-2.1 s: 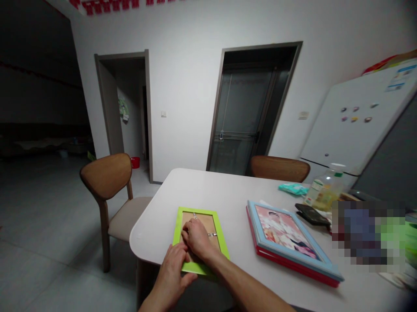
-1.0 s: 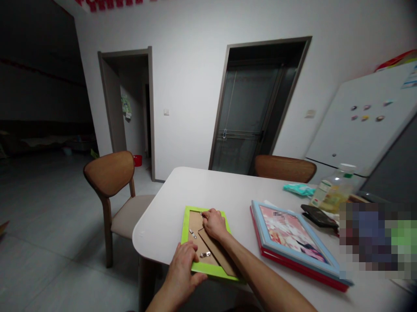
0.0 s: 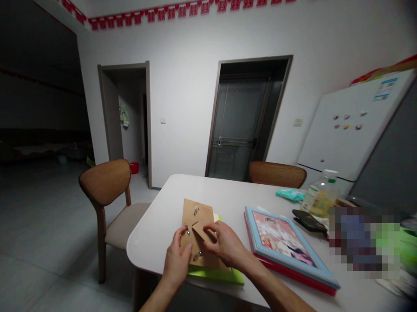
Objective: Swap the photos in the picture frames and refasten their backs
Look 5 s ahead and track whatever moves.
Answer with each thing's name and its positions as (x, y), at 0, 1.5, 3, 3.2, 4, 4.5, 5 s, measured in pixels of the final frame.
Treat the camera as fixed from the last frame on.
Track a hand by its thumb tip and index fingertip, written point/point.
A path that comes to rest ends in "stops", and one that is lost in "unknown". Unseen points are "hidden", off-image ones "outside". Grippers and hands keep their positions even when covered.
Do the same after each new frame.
green picture frame: (220, 260) (210, 252) (213, 267) (213, 267) (213, 267) (213, 267) (207, 248)
brown backing board with stand: (199, 234) (154, 239) (154, 239) (154, 239) (157, 241) (161, 233) (205, 247)
girl photo with cream paper insert: hidden (175, 237) (209, 236) (214, 245) (206, 249) (210, 249) hidden
left hand: (189, 244)/(186, 228) (161, 244)/(157, 230) (192, 243)/(186, 230) (191, 261)/(189, 242) (155, 274)/(161, 249) (148, 261)/(152, 246) (199, 271)/(203, 263)
right hand: (207, 239)/(204, 229) (232, 249)/(231, 233) (220, 234)/(214, 228) unknown

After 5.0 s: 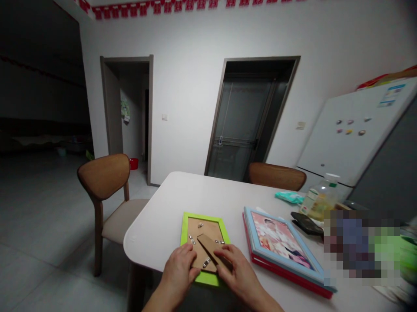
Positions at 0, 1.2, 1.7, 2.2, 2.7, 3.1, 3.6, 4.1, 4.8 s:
green picture frame: (206, 246) (204, 248) (203, 248) (203, 248) (205, 251) (203, 253) (204, 248) (248, 217) (285, 237)
brown backing board with stand: (206, 245) (206, 248) (202, 246) (201, 242) (202, 250) (202, 252) (214, 246) (370, 210) hidden
left hand: (196, 269)/(200, 261) (196, 286)/(198, 265) (194, 288)/(196, 262) (193, 288)/(195, 260) (189, 293)/(195, 265) (189, 296)/(195, 272) (197, 285)/(205, 262) (245, 237)/(229, 218) (264, 253)/(257, 230)
right hand: (222, 266)/(213, 255) (219, 246)/(217, 248) (207, 247)/(202, 241) (193, 251)/(188, 248) (198, 225)/(197, 227) (200, 222)/(201, 222) (230, 227)/(226, 230) unknown

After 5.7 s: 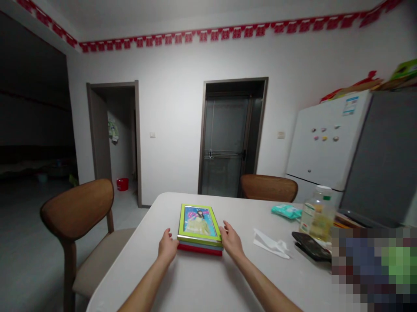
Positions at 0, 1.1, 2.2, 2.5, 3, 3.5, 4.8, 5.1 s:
green picture frame: (199, 223) (199, 223) outside outside outside outside outside outside
left hand: (180, 237)/(175, 222) (152, 226)/(164, 263) outside outside outside outside outside outside
right hand: (220, 225)/(219, 219) (194, 223)/(198, 242) outside/(216, 309) outside/(224, 302) (220, 310)/(214, 301) outside (195, 301)/(192, 301) (191, 282)/(190, 281)

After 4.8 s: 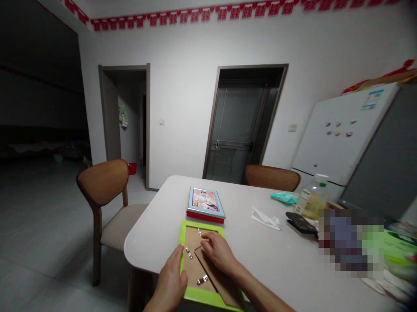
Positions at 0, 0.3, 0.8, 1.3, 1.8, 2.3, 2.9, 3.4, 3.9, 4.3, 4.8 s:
green picture frame: (208, 262) (206, 261) (205, 260) (212, 267) (210, 259) (210, 259) (211, 259) (219, 259) (218, 253) (219, 259) (220, 259)
brown backing board with stand: (206, 261) (202, 258) (203, 258) (209, 251) (178, 239) (154, 240) (147, 240) stops
girl photo with cream paper insert: hidden hidden hidden hidden (211, 253) (210, 253) (210, 256) (218, 257) (208, 233) (181, 248) (184, 247)
left hand: (181, 275)/(181, 248) (180, 275)/(182, 248) (181, 275)/(182, 248) (194, 267)/(189, 246) (166, 241)/(170, 242) (136, 242)/(135, 232) (215, 311)/(209, 271) (213, 309)/(213, 273) (201, 260)/(206, 234) (168, 265)/(164, 246) (171, 243)/(174, 238)
right hand: (204, 242)/(201, 243) (201, 233)/(199, 234) (208, 256)/(203, 245) (218, 258)/(211, 244) (212, 250)/(210, 242) (213, 267)/(210, 252) (221, 262)/(214, 251) (234, 251)/(228, 240) (229, 243)/(228, 244) (238, 253)/(234, 248) (238, 247)/(235, 236)

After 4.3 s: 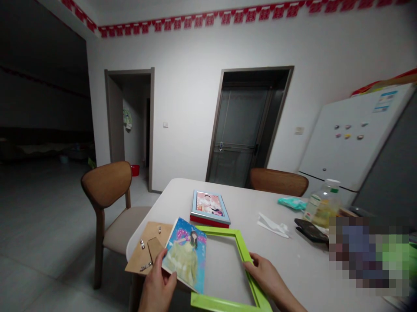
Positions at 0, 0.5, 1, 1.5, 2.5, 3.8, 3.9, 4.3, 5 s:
green picture frame: (225, 267) (226, 267) (227, 269) (227, 271) (221, 267) (221, 267) (221, 267) (218, 269) (207, 259)
brown backing board with stand: (149, 249) (149, 249) (149, 249) (149, 249) (149, 249) (162, 246) (170, 244) (214, 267) (208, 259)
girl photo with cream paper insert: (185, 255) (188, 253) (175, 261) (175, 260) (226, 267) (220, 265) (220, 265) hidden hidden
left hand: (172, 272)/(167, 252) (175, 249)/(178, 244) (159, 270)/(159, 256) (173, 286)/(189, 267) outside/(209, 276) (138, 270)/(146, 255) (153, 274)/(160, 259) outside/(220, 290) (187, 303)/(203, 287)
right hand: (245, 261)/(240, 256) (245, 255)/(242, 243) (251, 265)/(247, 255) (250, 266)/(248, 252) (236, 259)/(226, 243) (164, 274)/(160, 255) (183, 276)/(174, 256) (248, 293)/(233, 283) (216, 285)/(207, 276)

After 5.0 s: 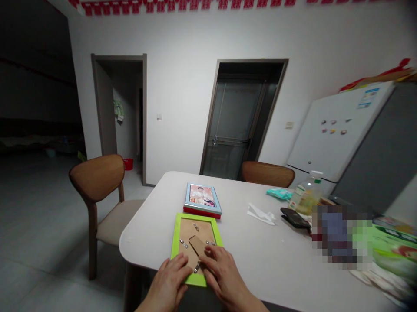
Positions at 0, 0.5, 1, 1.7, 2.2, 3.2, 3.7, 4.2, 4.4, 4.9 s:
green picture frame: (198, 247) (198, 247) (199, 249) (199, 248) (198, 250) (197, 254) (197, 255) (195, 253) (195, 254) (212, 227)
brown backing board with stand: (197, 246) (196, 246) (199, 248) (199, 242) (197, 243) (193, 253) (194, 255) (193, 252) (193, 250) hidden
left hand: (179, 288)/(195, 272) (180, 287)/(192, 273) (183, 286)/(192, 274) (182, 289)/(193, 272) (182, 290)/(193, 274) (181, 294)/(191, 281) (180, 295)/(191, 282) (181, 295)/(190, 276) (197, 287)/(203, 271) (212, 251)/(210, 240)
right hand: (207, 270)/(198, 263) (202, 291)/(194, 270) (210, 250)/(211, 251) (183, 243)/(184, 252) (182, 243)/(183, 253) (193, 223)/(194, 227) (194, 223)/(194, 223) (195, 219)/(195, 223) (198, 218)/(196, 221) (220, 243)/(210, 244)

